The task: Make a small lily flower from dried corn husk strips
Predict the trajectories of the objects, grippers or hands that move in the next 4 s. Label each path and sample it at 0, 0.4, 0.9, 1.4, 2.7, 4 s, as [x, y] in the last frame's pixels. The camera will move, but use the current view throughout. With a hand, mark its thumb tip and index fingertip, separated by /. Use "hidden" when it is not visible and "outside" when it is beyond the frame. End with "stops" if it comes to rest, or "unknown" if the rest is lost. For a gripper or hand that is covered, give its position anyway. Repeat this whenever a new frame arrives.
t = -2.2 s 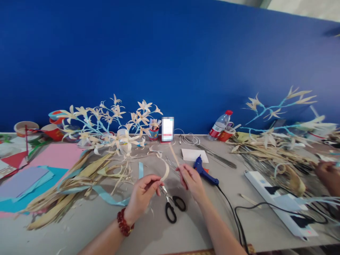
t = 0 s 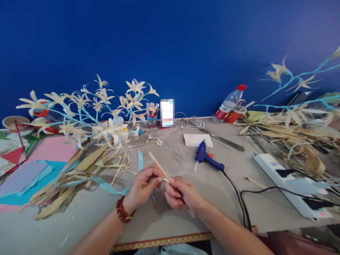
pale corn husk strip: [166, 180] [167, 180] [170, 176] [170, 160] [167, 176] [160, 178]
thin wooden stick: [168, 178] [171, 178] [180, 176] [198, 157] [176, 163] [176, 163]
left hand: [162, 178]/[162, 182] [161, 176]/[161, 181] [159, 173]/[159, 177] [156, 169]/[157, 171] [166, 178]/[167, 192] [160, 172]/[156, 174]
right hand: [169, 177]/[177, 194] [172, 177]/[182, 196] [182, 174]/[192, 193] [195, 150]/[189, 152] [175, 166]/[173, 167] [172, 182]/[177, 184]

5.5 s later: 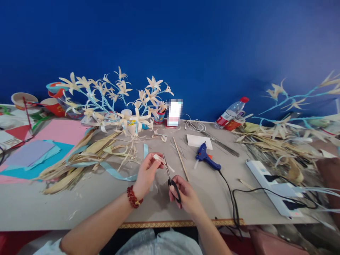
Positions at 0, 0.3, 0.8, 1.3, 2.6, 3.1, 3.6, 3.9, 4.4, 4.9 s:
left hand: [161, 158]/[162, 156] [162, 159]/[164, 160] [163, 159]/[163, 161] [163, 159]/[163, 163] [168, 162]/[166, 167] [166, 161]/[164, 168] [166, 161]/[163, 167] [165, 161]/[163, 167] [165, 162]/[163, 169] [167, 165]/[164, 170]
right hand: [168, 183]/[174, 187] [167, 182]/[173, 187] [168, 183]/[175, 188] [169, 185]/[177, 190] [175, 188]/[178, 191] [173, 188]/[178, 192] stops

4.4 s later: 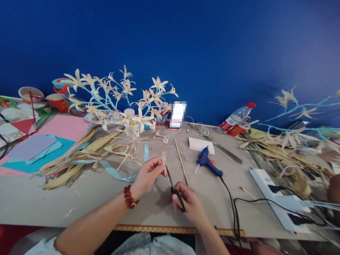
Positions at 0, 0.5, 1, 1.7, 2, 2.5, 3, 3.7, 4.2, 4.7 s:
pale corn husk strip: [165, 162] [166, 166] [166, 166] [167, 171] [167, 169] [171, 175] [172, 175] [171, 174] [164, 161] [164, 162]
black-handled scissors: [173, 188] [174, 187] [174, 186] [175, 186] [176, 185] [182, 171] [181, 169] [179, 175] [174, 183] [172, 185]
left hand: [166, 165]/[163, 172] [167, 168]/[164, 173] [166, 169]/[164, 174] [167, 172]/[164, 178] [168, 171]/[165, 176] [169, 169]/[169, 175] [171, 169]/[170, 173] [172, 174]/[168, 174] [164, 163]/[163, 164] [165, 164]/[164, 166]
right hand: [171, 192]/[177, 197] [172, 191]/[179, 195] [172, 192]/[180, 195] [172, 194]/[180, 195] [173, 193]/[182, 194] [173, 179]/[178, 176] [172, 177]/[177, 175] [168, 183]/[178, 177] [178, 196]/[177, 192] [174, 195]/[175, 191]

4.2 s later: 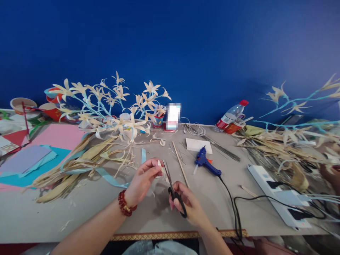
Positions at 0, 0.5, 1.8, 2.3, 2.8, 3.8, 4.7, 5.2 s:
pale corn husk strip: [160, 166] [161, 166] [160, 167] [160, 168] [163, 171] [164, 172] [164, 174] [162, 169]
left hand: [161, 167]/[159, 169] [162, 168]/[160, 171] [162, 168]/[160, 170] [164, 169]/[161, 171] [165, 172]/[162, 174] [167, 175]/[163, 177] [167, 175]/[163, 178] [163, 169]/[162, 172]
right hand: [175, 201]/[176, 196] [172, 200]/[173, 196] [168, 199]/[175, 197] [170, 198]/[178, 197] [170, 200]/[177, 197] [176, 200]/[179, 198] [170, 197]/[179, 196] [173, 188]/[179, 188]

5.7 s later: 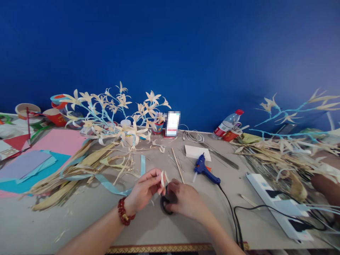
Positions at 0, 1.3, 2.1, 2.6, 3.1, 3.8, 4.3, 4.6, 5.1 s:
left hand: [162, 175]/[161, 182] [158, 177]/[158, 181] [153, 173]/[155, 179] [155, 175]/[156, 184] stops
right hand: [170, 206]/[170, 196] [163, 177]/[164, 181] [168, 173]/[167, 177] [165, 176]/[164, 179] [165, 177]/[164, 178] [163, 177]/[162, 178] [167, 171]/[166, 169] [163, 175]/[162, 177] [161, 177]/[160, 176]

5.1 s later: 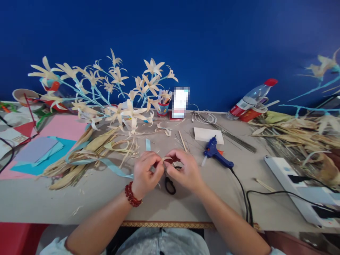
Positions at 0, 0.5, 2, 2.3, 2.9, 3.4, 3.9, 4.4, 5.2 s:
pale corn husk strip: [166, 159] [167, 158] [164, 161] [166, 162] [168, 165] [168, 164] [167, 163] [168, 166] [170, 169]
left hand: [162, 162]/[162, 168] [161, 161]/[161, 168] [160, 160]/[161, 166] [165, 162]/[165, 166] [163, 162]/[166, 165] [163, 162]/[164, 166] [166, 163]/[164, 166] [168, 163]/[165, 167] [167, 167]/[164, 171]
right hand: [167, 163]/[166, 162] [173, 160]/[171, 155] [169, 162]/[167, 163] [169, 160]/[170, 162] [171, 162]/[173, 164] [171, 161]/[173, 163] [170, 161]/[172, 164] [169, 164]/[171, 166] [173, 166]/[174, 169]

